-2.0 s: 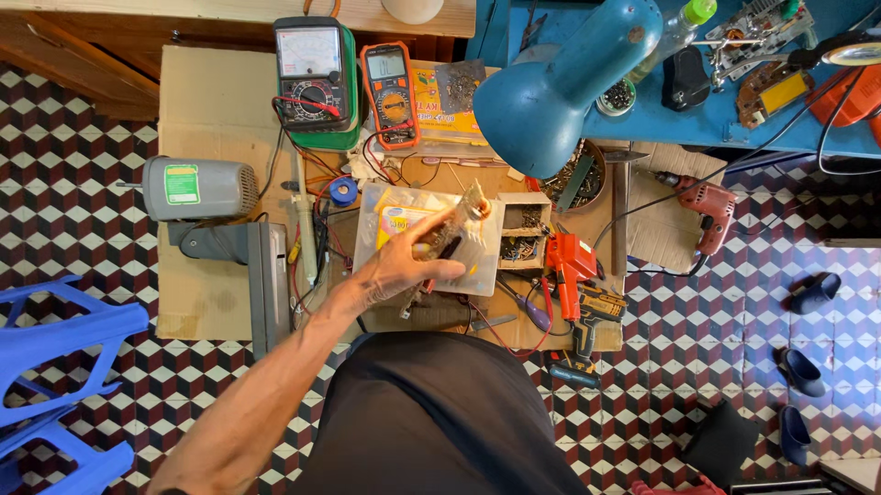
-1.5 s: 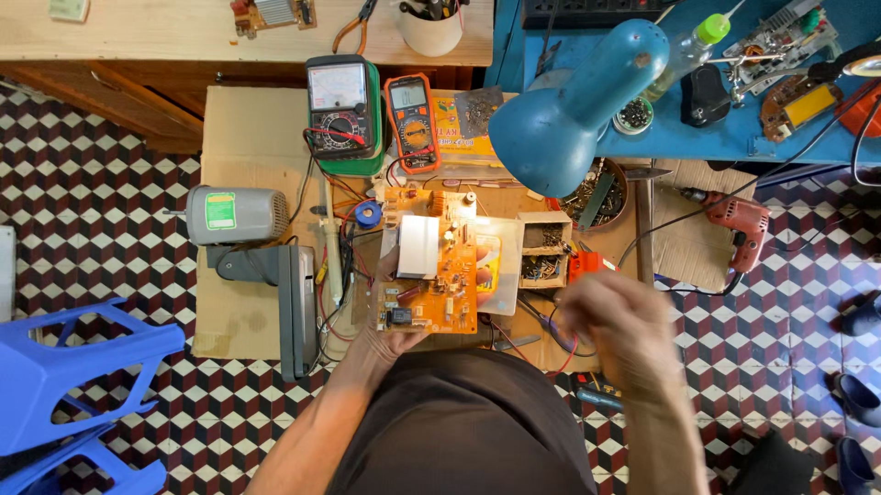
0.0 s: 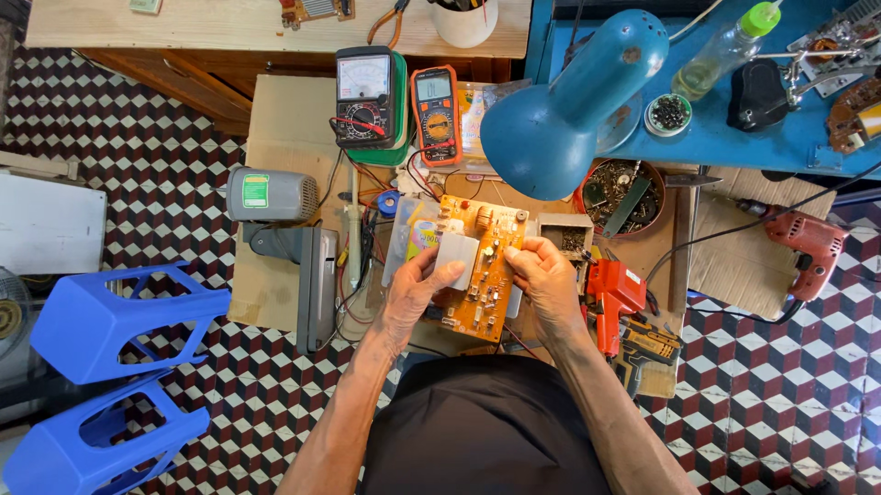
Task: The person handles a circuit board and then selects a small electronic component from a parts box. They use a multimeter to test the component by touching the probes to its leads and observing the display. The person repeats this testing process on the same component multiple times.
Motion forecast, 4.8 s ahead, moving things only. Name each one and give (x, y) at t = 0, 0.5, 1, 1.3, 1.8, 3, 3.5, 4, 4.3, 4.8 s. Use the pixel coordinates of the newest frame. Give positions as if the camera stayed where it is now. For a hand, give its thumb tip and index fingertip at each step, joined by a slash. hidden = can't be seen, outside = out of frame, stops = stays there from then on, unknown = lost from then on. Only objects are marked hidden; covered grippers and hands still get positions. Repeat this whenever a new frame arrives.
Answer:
circuit board with heatsink: (478, 268) (479, 257) (484, 249) (486, 248) (493, 249) (463, 270) stops
left hand: (457, 266)/(457, 246) (467, 274)/(453, 239) (479, 283)/(455, 243) (490, 288)/(460, 245) (498, 295)/(465, 248) (451, 270)/(448, 255) stops
right hand: (511, 250)/(510, 243) (509, 244)/(510, 236) (514, 245)/(510, 231) (517, 246)/(511, 229) (521, 244)/(511, 222) (508, 248)/(498, 250) stops

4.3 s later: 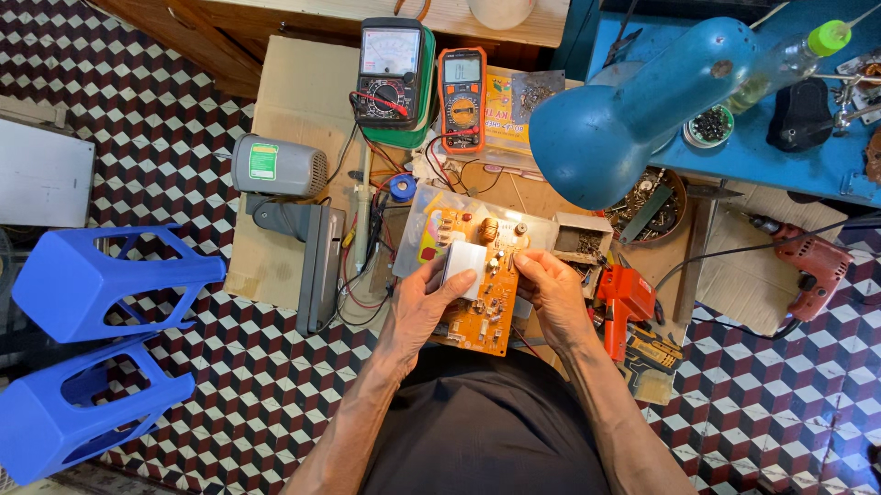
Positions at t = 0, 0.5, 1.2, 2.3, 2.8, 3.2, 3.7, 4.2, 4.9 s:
circuit board with heatsink: (475, 278) (477, 278) (477, 277) (458, 258) (458, 256) (460, 250) (484, 234) (485, 235) (470, 237)
left hand: (467, 277)/(463, 257) (469, 280)/(461, 258) (471, 282)/(461, 257) (443, 255)/(448, 245) (444, 257)/(446, 242) (459, 251)/(447, 238) (495, 240)/(468, 215) (494, 238)/(472, 217) (455, 228)/(459, 222)
right hand: (522, 257)/(510, 258) (522, 258)/(510, 259) (522, 258)/(510, 259) (502, 283)/(495, 277) (504, 281)/(495, 276) (505, 279)/(493, 272) (513, 272)/(503, 264) (515, 272)/(505, 265) (519, 278)/(504, 257)

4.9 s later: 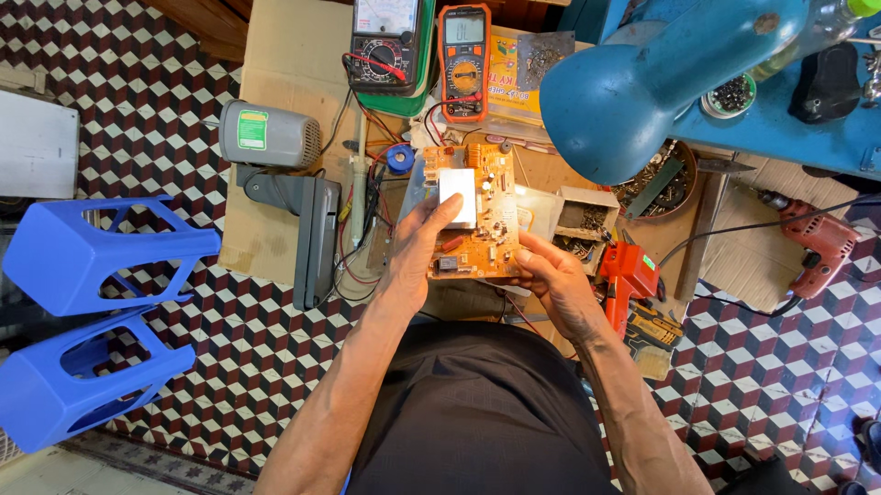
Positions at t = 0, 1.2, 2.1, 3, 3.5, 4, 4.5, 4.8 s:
left hand: (455, 202)/(459, 196) (447, 215)/(455, 205) (448, 228)/(455, 202) (459, 245)/(461, 213) (465, 251)/(463, 214) stops
right hand: (521, 255)/(506, 233) (514, 259)/(504, 234) (514, 248)/(500, 240) (506, 245)/(499, 239) stops

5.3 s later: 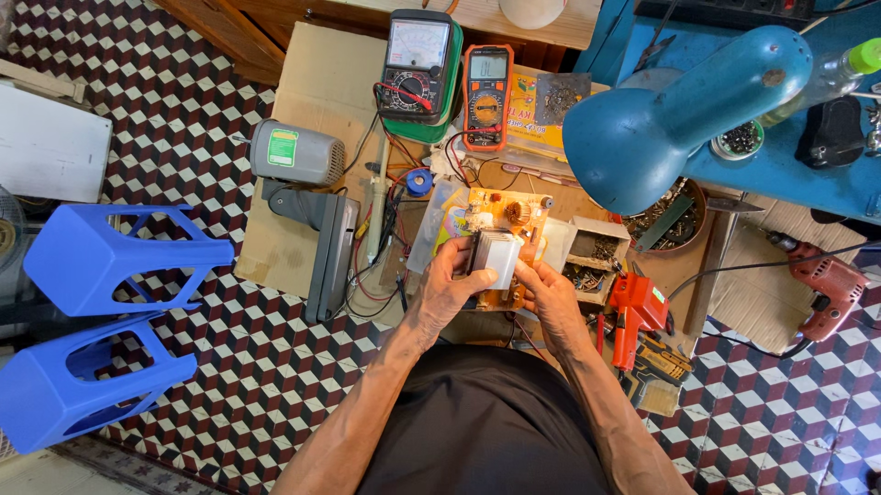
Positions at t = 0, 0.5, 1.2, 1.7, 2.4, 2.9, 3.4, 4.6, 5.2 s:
circuit board with heatsink: (502, 247) (507, 248) (498, 239) (485, 225) (487, 240) (483, 253) (493, 246) stops
red soldering gun: (635, 311) (635, 311) (635, 311) (635, 311) (635, 311) (635, 311) (635, 311) (672, 362) (686, 371)
left hand: (491, 274)/(482, 242) (504, 288)/(484, 253) (487, 281)/(493, 234) (471, 258)/(495, 235) (469, 281)/(470, 245) (495, 292)/(494, 299) (469, 275)/(474, 270) (475, 304)/(480, 290) (470, 306)/(471, 288)
right hand: (520, 264)/(508, 262) (543, 233)/(540, 224) (543, 238)/(537, 234) (547, 268)/(535, 256) (541, 282)/(533, 275) (543, 276)/(539, 271) (526, 298)/(527, 296) (672, 378)/(657, 378) (618, 364)/(632, 355)

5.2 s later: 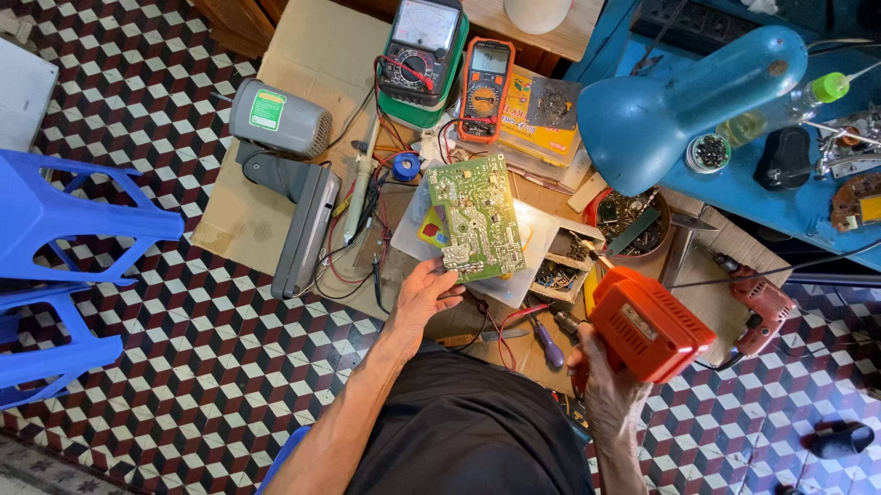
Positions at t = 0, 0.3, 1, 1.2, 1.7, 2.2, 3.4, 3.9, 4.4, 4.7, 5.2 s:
red soldering gun: (647, 326) (655, 314) (608, 320) (604, 306) (612, 290) (590, 201) stops
orange digital multimeter: (485, 91) (485, 91) (485, 91) (485, 91) (481, 73) (482, 87) (443, 129) (444, 124) (437, 129) (426, 131) (391, 158)
flat plastic case with yellow label: (537, 120) (537, 120) (537, 120) (537, 120) (537, 120) (537, 120) (516, 152) (516, 149) (529, 152) (528, 153) (552, 175)
dark square pad with solder scraps: (553, 103) (553, 103) (553, 103) (553, 103) (553, 103) (553, 103) (553, 103) (544, 110) (558, 108) (558, 106) (571, 128)
left hand: (449, 273)/(448, 260) (418, 271)/(413, 257) (398, 168)/(402, 176) (455, 128)/(428, 104) (502, 112)/(455, 50) (483, 133)/(462, 61) (429, 165)/(434, 93) (438, 167)/(436, 90) (424, 166)/(434, 96) (411, 165)/(423, 104) (378, 191)/(389, 126)
right hand: (585, 326)/(597, 320) (605, 315)/(598, 322) (584, 331)/(578, 346) (592, 325)/(616, 334) (608, 337)/(640, 314) (560, 229)/(575, 223) (567, 164)/(577, 176) (570, 181)/(574, 189) (582, 172)/(587, 185) (586, 176)/(590, 190) (636, 201)/(639, 213)

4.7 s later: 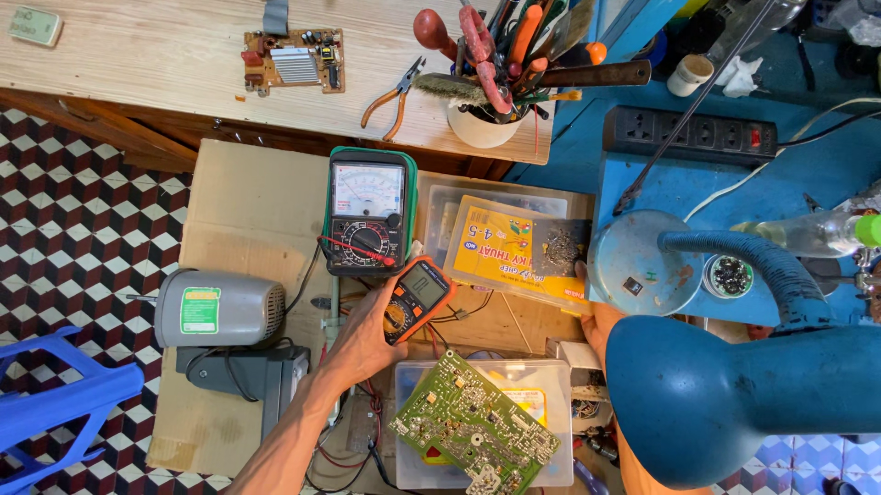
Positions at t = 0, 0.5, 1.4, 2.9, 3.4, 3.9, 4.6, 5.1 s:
orange digital multimeter: (412, 300) (374, 322) (387, 321) stops
flat plastic case with yellow label: (520, 253) (550, 273) (588, 268) (583, 294) (556, 270) (519, 248) (533, 217) (529, 211)
dark square pad with solder scraps: (560, 247) (580, 270) hidden hidden hidden (558, 248) (533, 212) (541, 205)
translucent plastic box with pale residue: (482, 217) (482, 217) (482, 217) (529, 239) (504, 249) (339, 259) (437, 301) (512, 253)
left hand: (403, 347)/(401, 268) (368, 363)/(364, 288) (482, 282)/(487, 286) (528, 237)/(508, 212) (498, 221)/(461, 184) (341, 231)/(285, 215) (427, 284)/(420, 262) (512, 245)/(483, 234)
right hand: (594, 284)/(599, 292) (656, 312)/(658, 317) (670, 335)/(670, 337) (657, 353)/(654, 350) (645, 332)/(643, 327) (603, 291)/(619, 277) (561, 289)/(562, 278) (569, 294)/(549, 288)

